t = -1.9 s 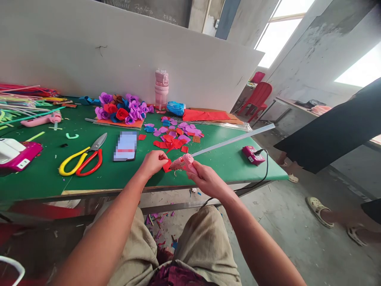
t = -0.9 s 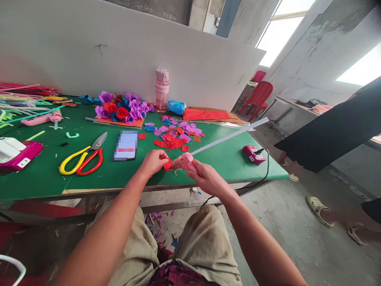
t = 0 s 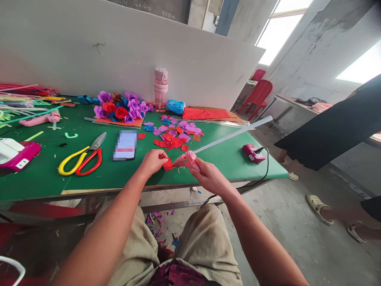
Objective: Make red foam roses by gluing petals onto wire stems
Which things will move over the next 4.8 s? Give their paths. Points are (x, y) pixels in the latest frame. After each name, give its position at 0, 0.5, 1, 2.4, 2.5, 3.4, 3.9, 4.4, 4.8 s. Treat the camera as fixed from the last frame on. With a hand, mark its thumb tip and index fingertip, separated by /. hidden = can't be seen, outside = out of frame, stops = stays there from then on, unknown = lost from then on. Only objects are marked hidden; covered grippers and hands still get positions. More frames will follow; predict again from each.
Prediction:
pink hot glue gun: (188, 159) (189, 159) (185, 160) (184, 160) (183, 161) (214, 153) (207, 152) (210, 154) (210, 154)
red foam petal: (168, 164) (168, 165) (167, 164) (167, 165) (167, 165) (170, 162) (166, 151) (158, 148) (163, 159)
wire stem with red bud: hidden hidden hidden hidden hidden hidden (156, 133) (145, 131) (162, 145)
left hand: (166, 161)/(168, 162) (167, 161)/(168, 162) (167, 161)/(168, 162) (167, 161)/(168, 162) (167, 161)/(168, 162) (172, 158)/(169, 158) (165, 146)/(162, 146) (157, 144)/(154, 144) (164, 153)/(162, 154)
right hand: (191, 168)/(198, 173) (191, 169)/(198, 173) (189, 170)/(195, 174) (187, 170)/(193, 174) (187, 171)/(193, 175) (217, 158)/(214, 160) (209, 147)/(211, 154) (155, 234)/(152, 237) (172, 147)/(167, 155)

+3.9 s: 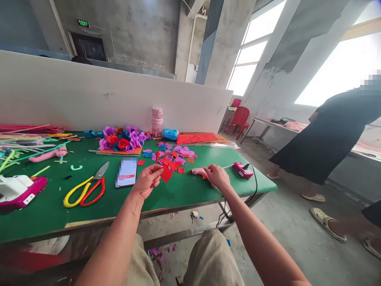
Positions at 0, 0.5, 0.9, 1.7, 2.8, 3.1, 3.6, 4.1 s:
red foam petal: (166, 174) (159, 172) (164, 182) (177, 203) (190, 218) (192, 220) (191, 216) (190, 215)
wire stem with red bud: (157, 160) (148, 158) (162, 170) (160, 189) (181, 221) (183, 223) (184, 223) (185, 226)
left hand: (165, 170)/(163, 170) (158, 169)/(155, 169) (165, 177)/(163, 178) (163, 203)/(161, 202) (183, 229)/(180, 227) (185, 231)/(183, 230) (189, 232)/(185, 232) (189, 234)/(185, 232)
right hand: (203, 168)/(206, 174) (160, 259)/(157, 263) (171, 170)/(167, 178) (183, 202)/(180, 206) (198, 218)/(190, 223) (200, 220)/(191, 226) (199, 218)/(191, 224) (199, 218)/(189, 222)

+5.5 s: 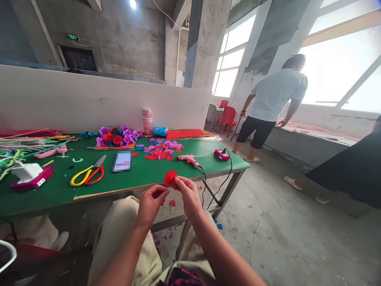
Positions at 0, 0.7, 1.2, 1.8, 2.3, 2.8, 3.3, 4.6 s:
left hand: (171, 190)/(168, 193) (170, 190)/(168, 192) (169, 188)/(167, 190) (164, 185)/(164, 183) (166, 187)/(165, 186) stops
right hand: (176, 178)/(170, 182) (175, 177)/(169, 181) (166, 186)/(166, 180) (170, 183)/(172, 177) (168, 189)/(169, 186) (168, 191)/(169, 187) (168, 191)/(169, 187) (164, 190)/(168, 187)

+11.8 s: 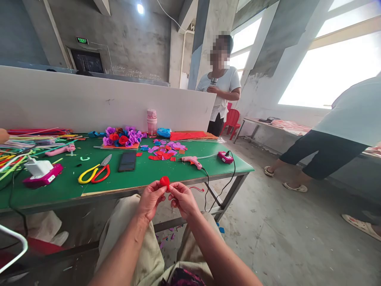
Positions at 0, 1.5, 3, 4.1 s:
red foam petal: (165, 183) (165, 180) (162, 178) (162, 176)

